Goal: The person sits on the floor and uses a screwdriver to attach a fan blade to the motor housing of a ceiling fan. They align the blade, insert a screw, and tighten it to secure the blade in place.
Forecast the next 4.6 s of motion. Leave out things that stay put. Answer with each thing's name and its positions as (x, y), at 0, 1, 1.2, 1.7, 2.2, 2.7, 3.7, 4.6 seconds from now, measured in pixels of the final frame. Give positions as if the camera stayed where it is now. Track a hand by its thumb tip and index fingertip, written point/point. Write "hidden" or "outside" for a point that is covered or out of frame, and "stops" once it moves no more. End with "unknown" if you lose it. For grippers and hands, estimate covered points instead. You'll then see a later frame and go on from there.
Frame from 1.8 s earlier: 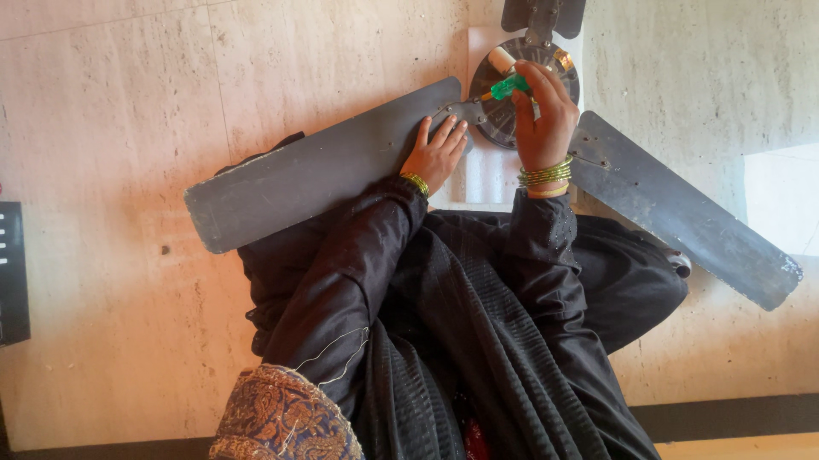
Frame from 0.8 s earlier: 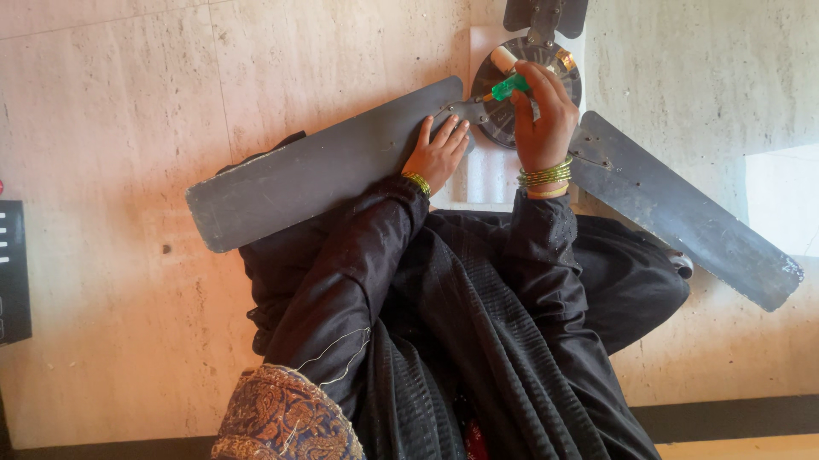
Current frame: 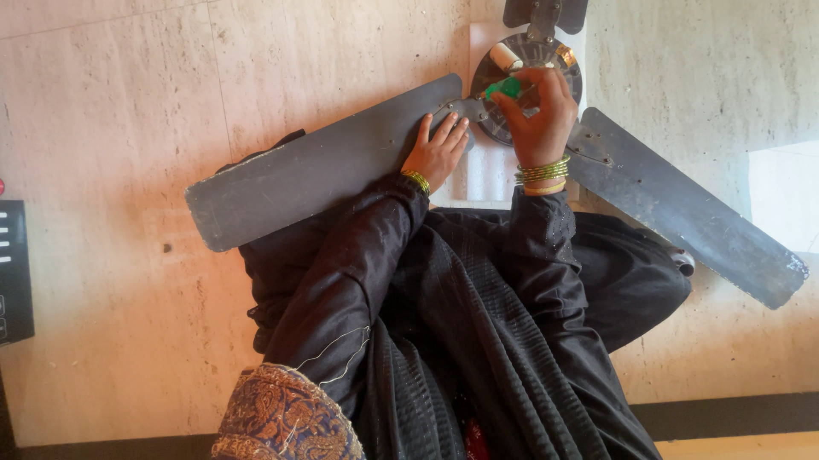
green-handled screwdriver: (500, 91) (507, 87) (516, 92) (513, 89) (509, 88) (509, 94) (521, 85) (520, 96)
right hand: (499, 92)/(518, 75) (527, 84)/(533, 60) (528, 84)/(550, 74) (536, 84)/(542, 56) (535, 85)/(534, 54) (515, 79)/(536, 72) (550, 80)/(565, 47) (533, 75)/(559, 78)

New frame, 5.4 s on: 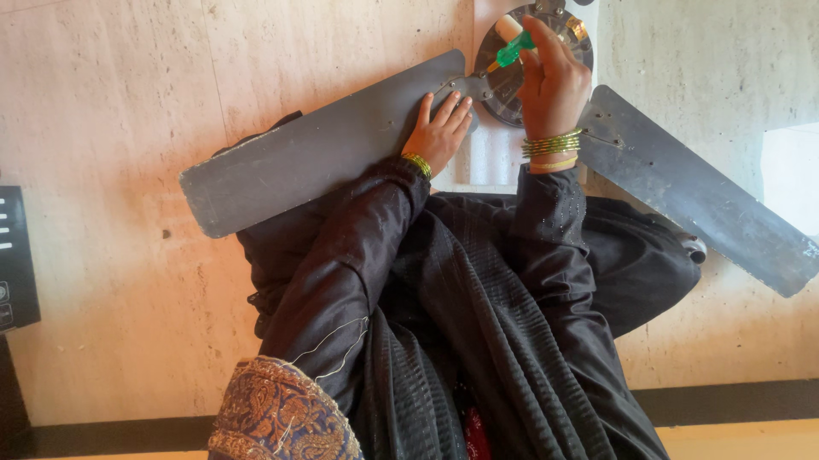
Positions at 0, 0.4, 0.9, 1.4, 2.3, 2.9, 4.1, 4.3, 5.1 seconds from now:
green-handled screwdriver: (508, 55) (515, 65) (516, 62) (502, 61) (519, 66) (516, 68) (516, 67) (515, 68) (539, 71)
right hand: (529, 49)/(533, 19) (523, 48)/(553, 54) (537, 52)/(545, 20) (508, 51)/(526, 34) (544, 59)/(553, 22) (536, 61)/(548, 23) (536, 63)/(545, 25) (537, 64)/(540, 25) (564, 46)/(586, 63)

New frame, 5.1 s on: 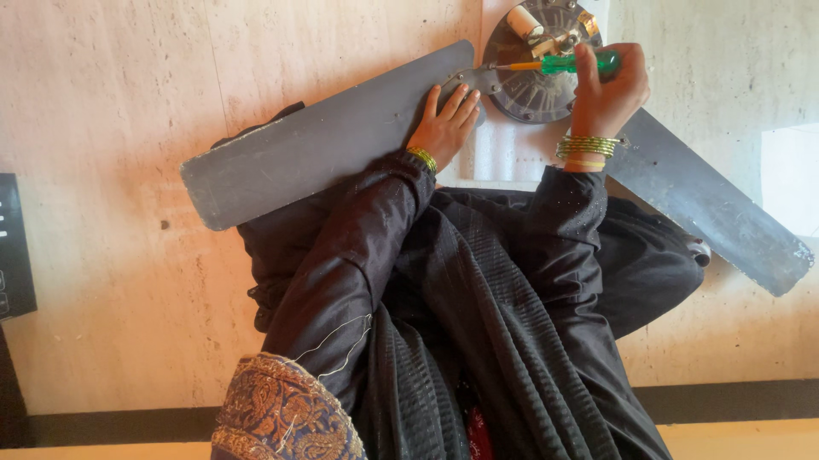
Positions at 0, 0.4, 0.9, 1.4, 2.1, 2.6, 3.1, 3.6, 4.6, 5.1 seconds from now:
green-handled screwdriver: (554, 64) (547, 81) (540, 74) (536, 73) (533, 73) (534, 72) (533, 73) (529, 75) (531, 76) (522, 79)
left hand: (458, 130)/(477, 105) (462, 131)/(477, 108) (463, 131)/(478, 109) (464, 131)/(479, 107) (462, 132)/(478, 108) (461, 134)/(479, 109) (465, 134)/(479, 110) (467, 132)/(481, 108) (464, 138)/(480, 111) (458, 151)/(481, 110)
right hand: (581, 38)/(604, 57) (552, 68)/(569, 53) (558, 79)/(557, 48) (565, 75)/(557, 44) (558, 71)/(552, 39) (562, 72)/(555, 40) (564, 71)/(557, 38) (563, 77)/(553, 46) (564, 75)/(553, 47) (544, 79)/(532, 56)

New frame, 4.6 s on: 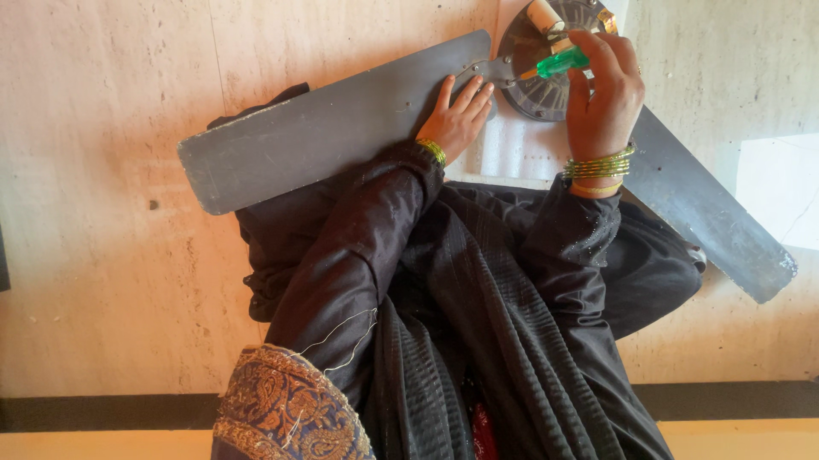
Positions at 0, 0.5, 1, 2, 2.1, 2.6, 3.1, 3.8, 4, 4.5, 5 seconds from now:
green-handled screwdriver: (549, 68) (541, 70) (513, 77) (548, 57) (538, 57) (539, 57) (539, 60) (537, 60) (537, 60) (538, 59) (550, 73)
right hand: (583, 68)/(576, 38) (563, 72)/(554, 46) (521, 70)/(506, 55) (559, 48)/(577, 16) (542, 54)/(554, 25) (555, 59)/(558, 27) (563, 58)/(563, 28) (562, 57)/(562, 28) (560, 58)/(560, 28) (554, 54)/(565, 30) (563, 46)/(578, 40)

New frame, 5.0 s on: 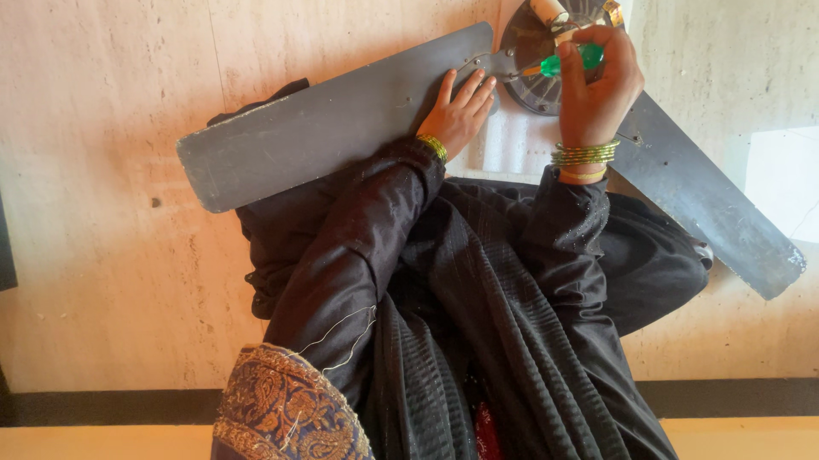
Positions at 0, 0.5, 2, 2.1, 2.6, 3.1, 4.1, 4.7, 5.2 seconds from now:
green-handled screwdriver: (554, 65) (553, 55) (560, 66) (559, 59) (550, 55) (553, 56) (553, 47) (548, 47) (561, 53)
right hand: (568, 38)/(582, 31) (571, 46)/(598, 16) (569, 36)/(590, 34) (575, 39)/(591, 25) (563, 53)/(582, 18) (559, 43)/(594, 37) (565, 38)/(594, 11) (556, 47)/(571, 15) (574, 35)/(599, 19)

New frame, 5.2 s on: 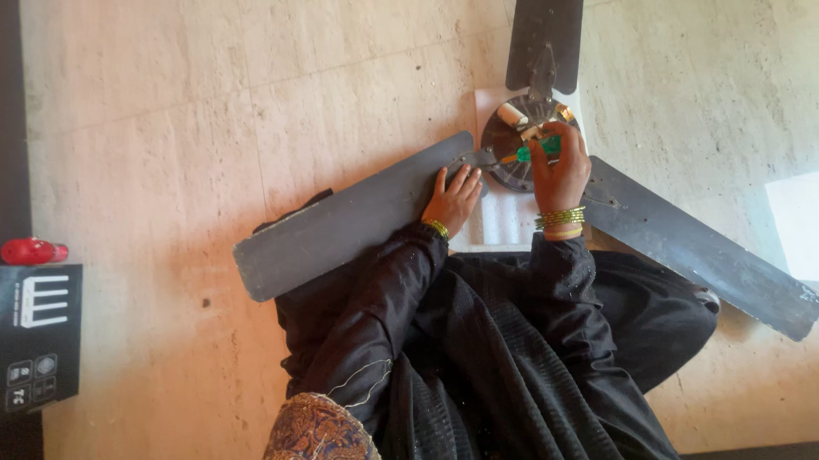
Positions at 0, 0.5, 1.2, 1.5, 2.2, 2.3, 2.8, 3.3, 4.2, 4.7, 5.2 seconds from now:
green-handled screwdriver: (526, 153) (516, 165) (537, 190) (542, 188) (530, 192) (527, 195) (526, 204) (525, 202) (532, 194) (542, 195) (529, 189)
right hand: (533, 140)/(547, 127) (509, 168)/(513, 148) (546, 197)/(565, 184) (556, 190)/(574, 183) (525, 201)/(537, 194) (525, 202)/(538, 195) (510, 197)/(525, 196) (512, 197)/(527, 193) (519, 189)/(527, 190) (544, 198)/(549, 190) (525, 192)/(533, 183)

